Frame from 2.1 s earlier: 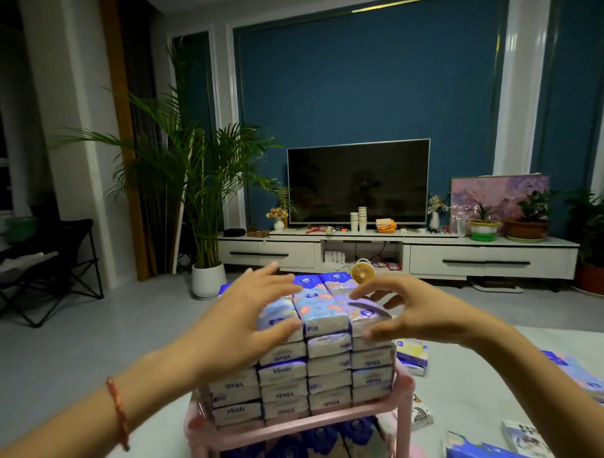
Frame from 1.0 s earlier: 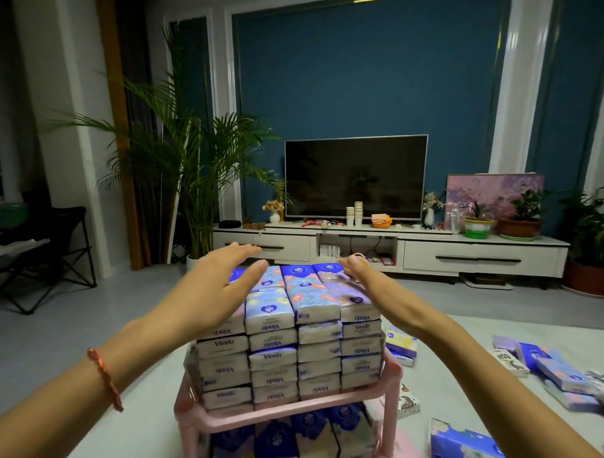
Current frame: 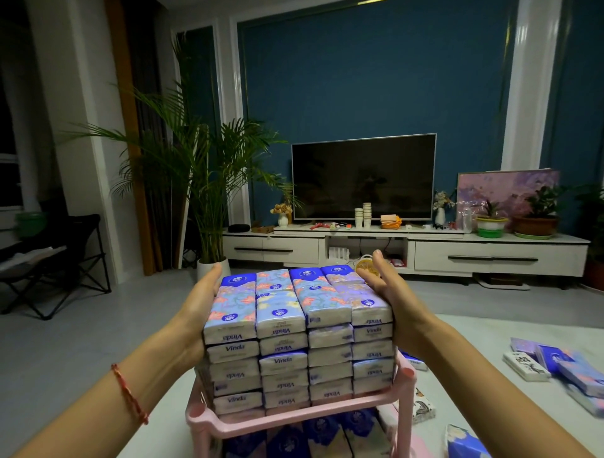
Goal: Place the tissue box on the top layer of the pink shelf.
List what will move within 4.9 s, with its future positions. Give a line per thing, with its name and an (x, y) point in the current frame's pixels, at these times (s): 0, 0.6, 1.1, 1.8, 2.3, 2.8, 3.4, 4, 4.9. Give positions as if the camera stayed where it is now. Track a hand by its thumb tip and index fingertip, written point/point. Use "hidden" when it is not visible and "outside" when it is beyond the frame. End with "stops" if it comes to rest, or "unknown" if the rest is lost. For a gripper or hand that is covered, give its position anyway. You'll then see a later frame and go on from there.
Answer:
large blue floral tissue pack: (465, 444) (465, 444) (465, 444) (465, 444) (465, 444) (465, 444) (476, 424) outside (246, 445)
left hand: (227, 263)/(251, 296) (225, 262)/(255, 291) (261, 279)/(263, 254) outside outside outside outside outside outside/(234, 455)
right hand: (371, 258)/(351, 276) (364, 260)/(349, 271) (411, 256)/(394, 270) (520, 395)/(509, 396) (583, 432)/(574, 429) outside/(508, 436) (508, 425)/(513, 446) (390, 456)/outside (270, 451)/(269, 439)

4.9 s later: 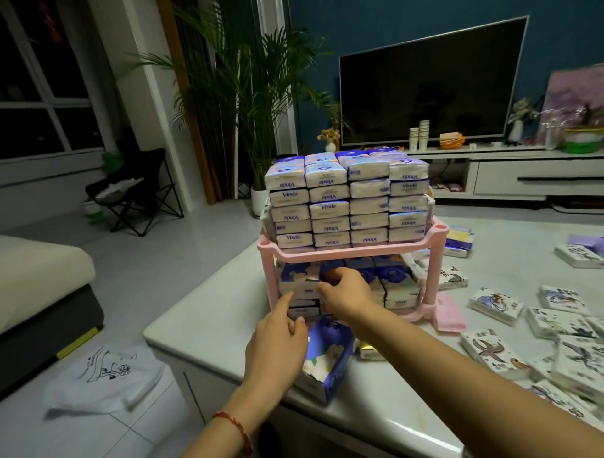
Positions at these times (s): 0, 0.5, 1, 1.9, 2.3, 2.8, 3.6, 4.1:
pink two-tier shelf: (351, 252) (351, 252) (351, 252) (351, 252) (351, 252) (351, 252) (317, 242) (288, 235)
large blue floral tissue pack: (326, 357) (327, 353) (356, 354) (376, 282) (346, 275) stops
left hand: (299, 307)/(293, 277) (335, 376)/(316, 333) (333, 385)/(349, 324) (328, 298)/(317, 261) (334, 294)/(320, 256) (302, 329)/(259, 304) (286, 300)/(249, 284) (270, 290)/(260, 281)
right hand: (320, 281)/(319, 278) (357, 314)/(341, 309) (379, 340)/(371, 333) (375, 277)/(380, 279) (351, 270)/(359, 268) (445, 255)/(455, 250) (389, 250)/(384, 257) (350, 243)/(350, 245)

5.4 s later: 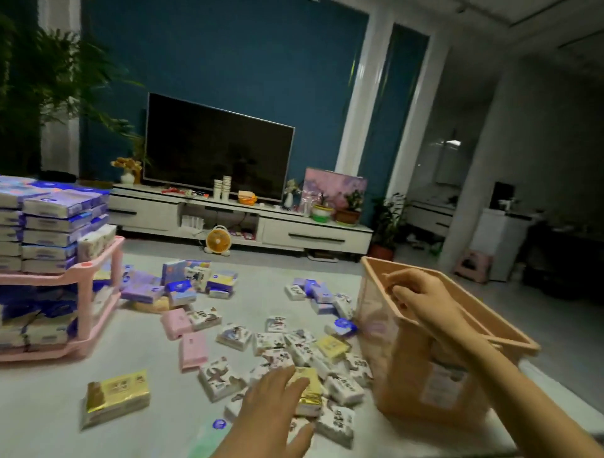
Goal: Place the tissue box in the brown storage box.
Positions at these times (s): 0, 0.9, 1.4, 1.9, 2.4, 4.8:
brown storage box: (436, 335) (399, 332) (349, 306) stops
small blue and pastel tissue pack: (180, 292) (180, 292) (180, 292) (180, 292) (194, 286) hidden
small blue tissue pack: (341, 328) (341, 328) (341, 328) (304, 313) (293, 313) (365, 324)
gold tissue pack: (307, 390) (263, 343) (244, 338) stops
left hand: (320, 407)/(312, 358) (276, 369)/(273, 365) (273, 353)/(270, 344) (184, 298)/(187, 281) (204, 299)/(186, 279) unknown
right hand: (392, 288)/(382, 280) (366, 315)/(381, 334) (295, 321)/(287, 309) (285, 314)/(293, 311) (284, 318)/(299, 310) (378, 326)/(363, 327)

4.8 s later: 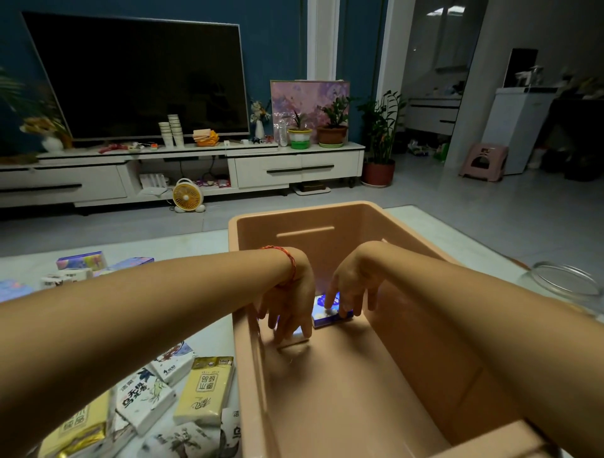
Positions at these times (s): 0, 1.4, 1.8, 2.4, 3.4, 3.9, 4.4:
small purple tissue pack: outside outside outside hidden (9, 367) outside (220, 224)
small light blue patterned tissue pack: outside outside outside (2, 323) (27, 332) outside (308, 234)
right hand: (351, 310)/(331, 309) (327, 284)/(327, 283) outside/(128, 261) (25, 331)/(37, 322) (24, 341)/(50, 314) (9, 295)/(12, 243) (331, 268)/(306, 227)

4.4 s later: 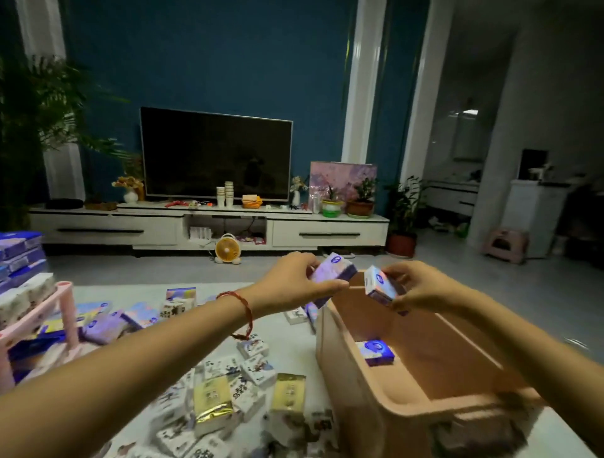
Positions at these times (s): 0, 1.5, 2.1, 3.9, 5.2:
small blue and pastel tissue pack: (350, 358) (350, 358) (357, 353) hidden (369, 350)
small purple tissue pack: (332, 274) (392, 367) stops
small light blue patterned tissue pack: (380, 285) (395, 379) (395, 379) (398, 369) (405, 365)
left hand: (349, 284)/(324, 285) (364, 301)/(358, 301) (362, 315)/(360, 326) unknown
right hand: (393, 308)/(375, 282) (359, 364)/(340, 347) (365, 345)/(360, 345) (396, 320)/(393, 321) (390, 330)/(393, 337)

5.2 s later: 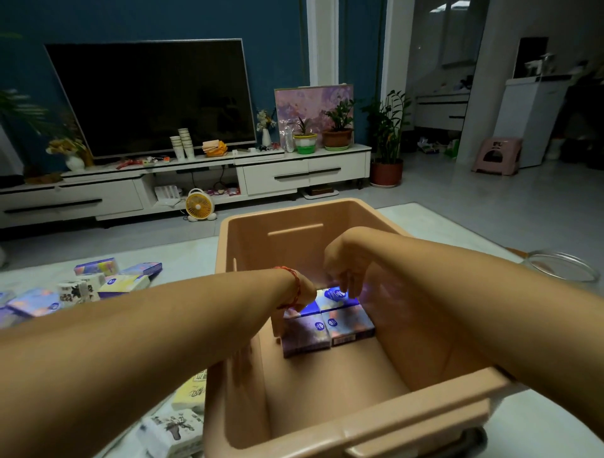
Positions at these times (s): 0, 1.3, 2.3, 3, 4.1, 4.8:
small blue and pastel tissue pack: (302, 309) hidden hidden (276, 313) hidden hidden
small yellow and blue tissue pack: (123, 285) (123, 285) (31, 281) (353, 347) (362, 365) (359, 374)
small blue and lilac tissue pack: (120, 303) (120, 303) (86, 299) hidden hidden hidden
left hand: (294, 297)/(283, 312) outside/(17, 337) (47, 310)/(28, 273) (314, 328)/(321, 306) unknown
right hand: (338, 277)/(346, 282) (99, 315)/(115, 279) (18, 300)/(23, 306) (360, 366)/(360, 340) (359, 336)/(344, 337) (371, 386)/(370, 362)

